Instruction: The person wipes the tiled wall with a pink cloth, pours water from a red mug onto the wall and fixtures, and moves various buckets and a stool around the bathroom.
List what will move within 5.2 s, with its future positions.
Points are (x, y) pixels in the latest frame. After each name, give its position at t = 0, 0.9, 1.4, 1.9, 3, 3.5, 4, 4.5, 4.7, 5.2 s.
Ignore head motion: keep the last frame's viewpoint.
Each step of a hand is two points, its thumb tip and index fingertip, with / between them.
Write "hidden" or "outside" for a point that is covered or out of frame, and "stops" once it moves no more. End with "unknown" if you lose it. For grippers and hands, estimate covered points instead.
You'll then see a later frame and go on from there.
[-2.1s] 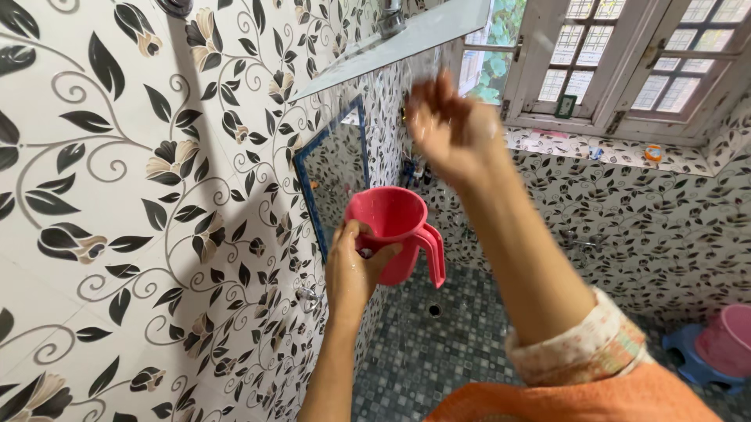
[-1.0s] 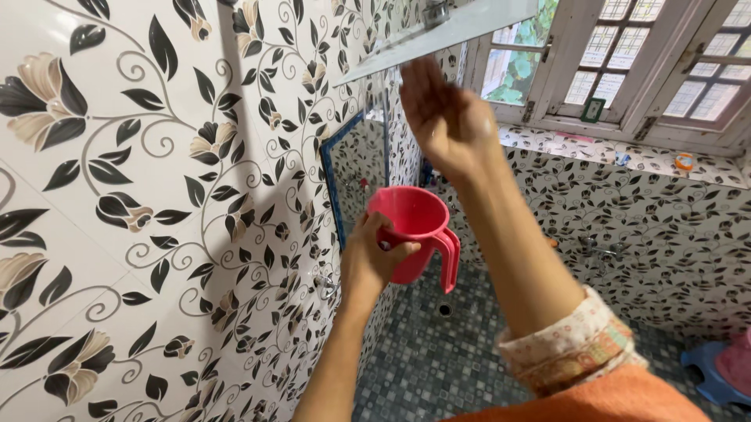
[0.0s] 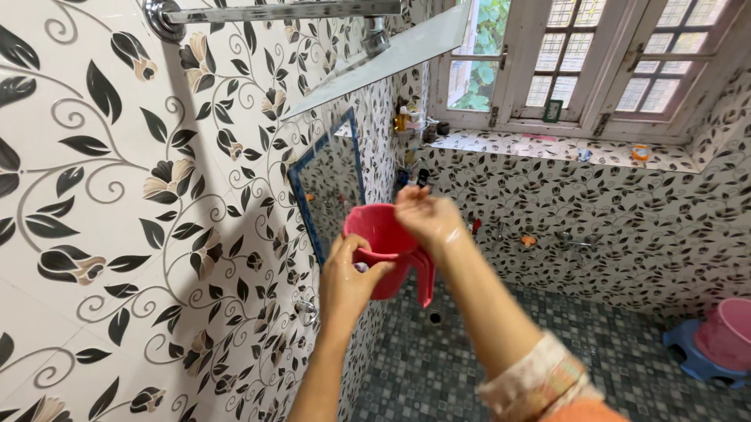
red plastic mug: (384, 246) (358, 265) (365, 266) (353, 277) (387, 224) (387, 220) (392, 218) (413, 210) (410, 201) (395, 195)
pink patterned cloth: (360, 267) (345, 286) (345, 286) hidden (363, 243) (362, 239) (368, 234) (383, 219) (376, 209) (354, 201)
square metal shower head: (381, 62) (381, 62) (381, 62) (381, 62) (389, 46) (391, 43) (399, 33) (371, 68) (363, 70) (379, 55)
left hand: (390, 266)/(367, 255) (375, 279)/(348, 268) (377, 283)/(347, 271) (371, 288)/(343, 270) (398, 241)/(367, 227) (398, 238)/(367, 218) (402, 235)/(375, 219) (421, 222)/(390, 206) (415, 211)/(386, 199) (399, 204)/(365, 182)
right hand: (415, 189)/(416, 178) (353, 189)/(342, 178) (376, 127)/(373, 126) (341, 190)/(332, 181) (445, 24)/outside outside/(450, 3) (465, 79)/(458, 102) (385, 78)/(388, 65) (381, 79)/(358, 68) (417, 53)/(389, 39)

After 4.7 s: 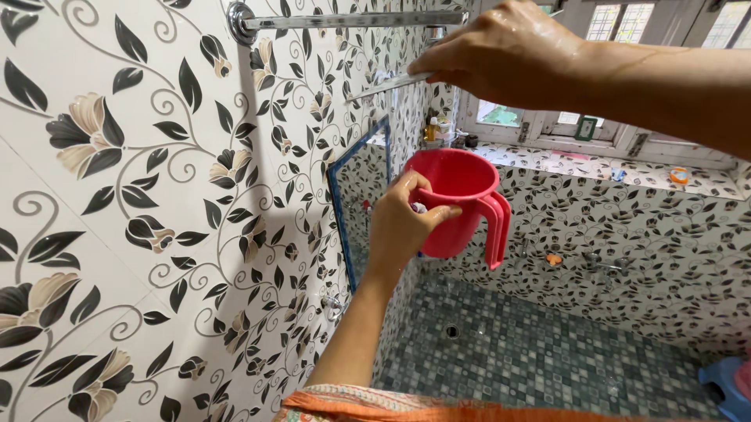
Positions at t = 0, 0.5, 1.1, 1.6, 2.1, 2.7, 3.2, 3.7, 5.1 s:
red plastic mug: (452, 202) (439, 194) (442, 186) (440, 186) (447, 199) (454, 203) (448, 216) (438, 211) (453, 205)
pink patterned cloth: (419, 207) (400, 198) (405, 188) (403, 189) (411, 198) (414, 202) (413, 211) (412, 219) hidden
square metal shower head: (413, 79) (429, 65) (382, 83) (418, 73) (431, 71) (410, 77) (411, 93) (425, 72) (432, 74)
left hand: (456, 211)/(429, 199) (443, 203)/(411, 181) (446, 194)/(415, 175) (444, 196)/(414, 178) (452, 207)/(423, 188) (455, 210)/(422, 198) (449, 226)/(421, 205) (446, 221)/(419, 209) (335, 104)/(336, 102)
right hand: (434, 86)/(413, 76) (470, 63)/(444, 50) (440, 72)/(446, 65) (450, 71)/(441, 59) (457, 93)/(430, 61) (436, 87)/(415, 72) (443, 103)/(424, 83) (510, 181)/(467, 211) (494, 168)/(485, 208)

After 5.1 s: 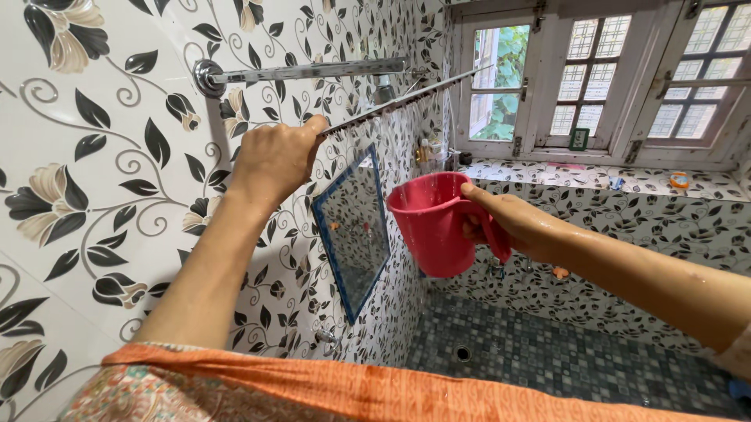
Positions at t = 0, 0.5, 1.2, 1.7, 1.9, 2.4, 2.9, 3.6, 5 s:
red plastic mug: (434, 224) (430, 233) (427, 240) (489, 253) (576, 180) (517, 21) (337, 23) (472, 21) (424, 314)
pink patterned cloth: hidden hidden (362, 271) (405, 290) (432, 260) (415, 208) (379, 248) (410, 231) (409, 353)
left hand: (311, 135)/(313, 133) (335, 130)/(339, 125) (374, 232)/(361, 225) (414, 246)/(418, 249) (445, 216)/(450, 222) (429, 160)/(431, 174) (384, 204)/(388, 206) (411, 190)/(418, 194) (433, 337)/(402, 309)
right hand: (470, 185)/(466, 225) (462, 196)/(461, 238) (466, 208)/(461, 251) (517, 209)/(525, 255) (592, 131)/(597, 163) (440, 79)/(460, 99) (381, 78)/(407, 94) (555, 16)/(587, 35) (461, 337)/(444, 338)

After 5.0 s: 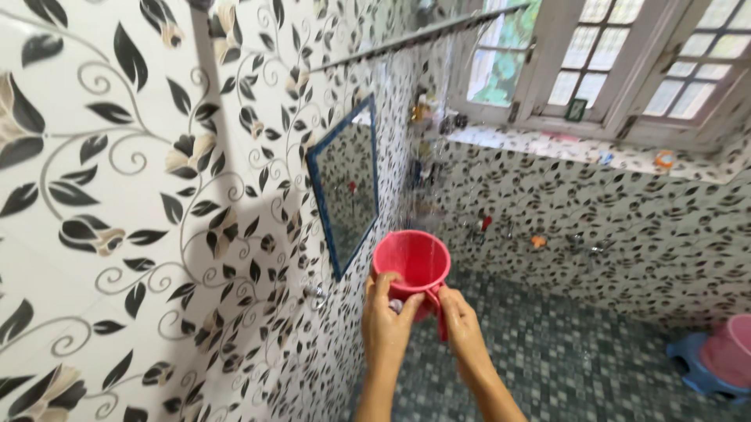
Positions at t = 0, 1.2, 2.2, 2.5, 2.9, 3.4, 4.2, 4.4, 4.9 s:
red plastic mug: (412, 270) (433, 200) (413, 223) (415, 242) (441, 250) (440, 268) stops
pink patterned cloth: (397, 306) (404, 215) (388, 242) (394, 271) (399, 321) (421, 327) (416, 324) stops
square metal shower head: (422, 38) (435, 31) (446, 25) stops
left hand: (421, 291)/(392, 263) (438, 210)/(411, 197) (420, 235)/(398, 230) (423, 260)/(402, 253) (404, 278)/(378, 256) (412, 276)/(411, 262) stops
right hand: (447, 293)/(429, 293) outside/(470, 10) (472, 193)/(455, 203) (448, 254)/(420, 274) (478, 265)/(469, 290) (466, 286)/(458, 309) (460, 284)/(463, 315) stops

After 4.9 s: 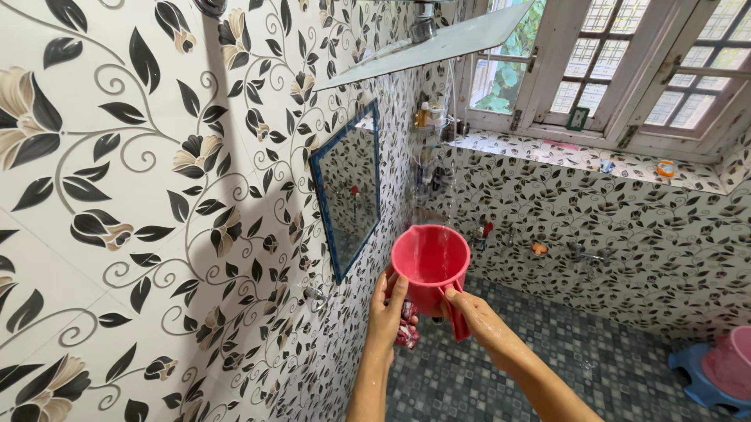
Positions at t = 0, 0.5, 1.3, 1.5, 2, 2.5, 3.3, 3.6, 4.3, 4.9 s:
red plastic mug: (431, 267) (461, 238) outside outside outside (514, 168) (468, 159) (608, 28) (618, 60) (416, 265)
pink patterned cloth: (406, 327) (403, 308) (427, 220) (417, 222) (380, 221) (380, 237) (386, 221) (397, 214) (392, 246) (402, 332)
left hand: (402, 276)/(400, 262) (421, 257)/(413, 239) (460, 175)/(455, 180) (451, 177)/(447, 194) (402, 177)/(410, 176) (405, 193)/(409, 198) (401, 171)/(409, 163) (414, 164)/(421, 158) (408, 199)/(419, 197) (407, 280)/(384, 255)
right hand: (453, 286)/(454, 319) (499, 250)/(496, 281) outside outside outside (558, 153)/(543, 162) (539, 145)/(508, 177) (656, 59)/(646, 75) (646, 74)/(631, 118) (446, 283)/(429, 304)

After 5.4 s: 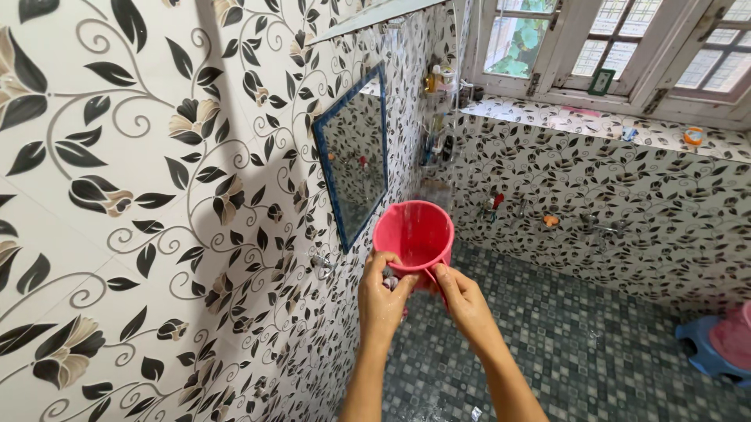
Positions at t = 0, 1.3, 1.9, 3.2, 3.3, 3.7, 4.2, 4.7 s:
red plastic mug: (414, 241) (390, 198) (379, 214) (358, 216) (362, 217) (377, 209) (570, 244) (591, 120)
pink patterned cloth: (392, 285) (361, 217) (354, 223) (329, 234) (333, 235) (351, 237) (381, 266) (378, 266)
left hand: (414, 280)/(399, 266) (385, 209)/(368, 192) (384, 225)/(360, 203) (356, 237)/(336, 217) (358, 238)/(338, 218) (379, 232)/(357, 220) (404, 228)/(376, 191) (398, 227)/(375, 192)
right hand: (440, 268)/(425, 282) (442, 120)/(445, 111) (412, 133)/(403, 120) (414, 103)/(406, 89) (411, 84)/(391, 71) (434, 209)/(410, 240) (577, 174)/(603, 222) (699, 43)/(663, 69)

